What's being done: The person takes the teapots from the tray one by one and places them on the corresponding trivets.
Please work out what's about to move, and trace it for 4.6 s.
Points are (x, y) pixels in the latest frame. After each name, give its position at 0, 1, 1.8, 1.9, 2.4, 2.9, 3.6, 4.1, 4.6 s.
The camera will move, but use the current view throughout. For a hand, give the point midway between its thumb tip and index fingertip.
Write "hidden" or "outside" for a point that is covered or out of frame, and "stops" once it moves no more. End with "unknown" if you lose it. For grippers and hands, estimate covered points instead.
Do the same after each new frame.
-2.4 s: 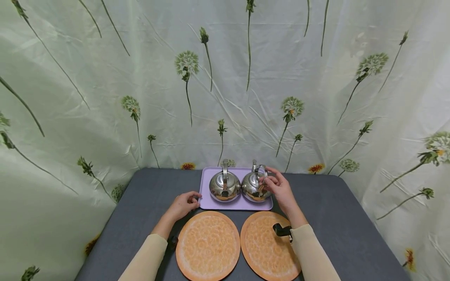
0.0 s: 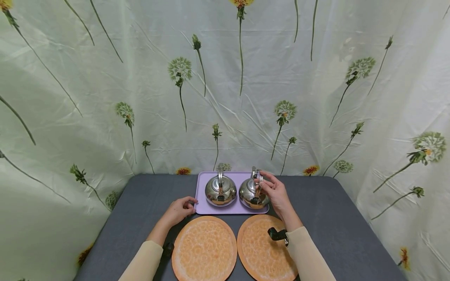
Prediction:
stainless steel teapot: (254, 193) (254, 193) (254, 195) (254, 195) (255, 196) (254, 197) (254, 200) (253, 204) (251, 208)
right hand: (258, 177) (260, 177) (261, 178) (261, 178) (263, 179) (263, 180) (262, 183) (261, 186) (259, 190)

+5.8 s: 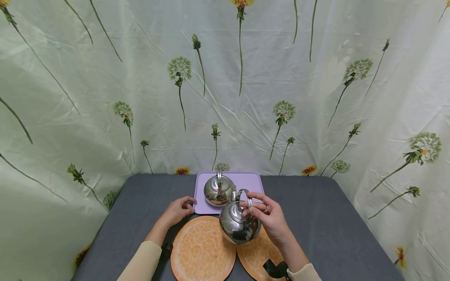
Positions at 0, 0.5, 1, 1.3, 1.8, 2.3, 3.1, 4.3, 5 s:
stainless steel teapot: (240, 222) (235, 224) (229, 230) (226, 233) (221, 239) (217, 244) (209, 246) stops
right hand: (246, 203) (240, 207) (233, 213) (230, 216) (223, 224) (218, 227) (209, 233) (208, 235) (234, 211)

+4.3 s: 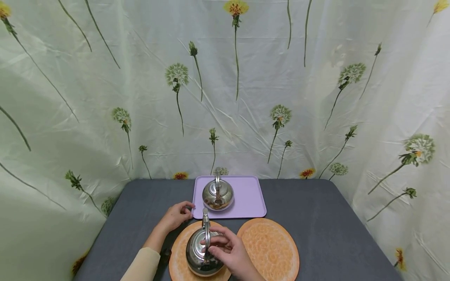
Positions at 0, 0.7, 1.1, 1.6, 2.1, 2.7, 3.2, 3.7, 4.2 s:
right hand: (206, 239) (232, 214) (236, 207) (240, 200) (241, 194) (240, 189) (238, 186) (235, 185) (231, 184)

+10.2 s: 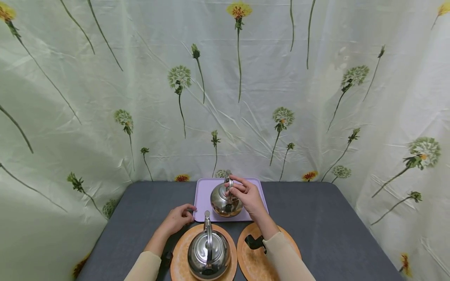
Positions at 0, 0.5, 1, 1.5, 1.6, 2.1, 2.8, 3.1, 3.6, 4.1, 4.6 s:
stainless steel teapot: (226, 200) (229, 201) (234, 204) (236, 206) (237, 207) (242, 209) (248, 215) (253, 219) (259, 224) (263, 228) (269, 234)
right hand: (228, 183) (231, 184) (235, 187) (239, 189) (239, 190) (244, 192) (252, 199) (257, 203) (264, 206) (269, 210) (275, 215)

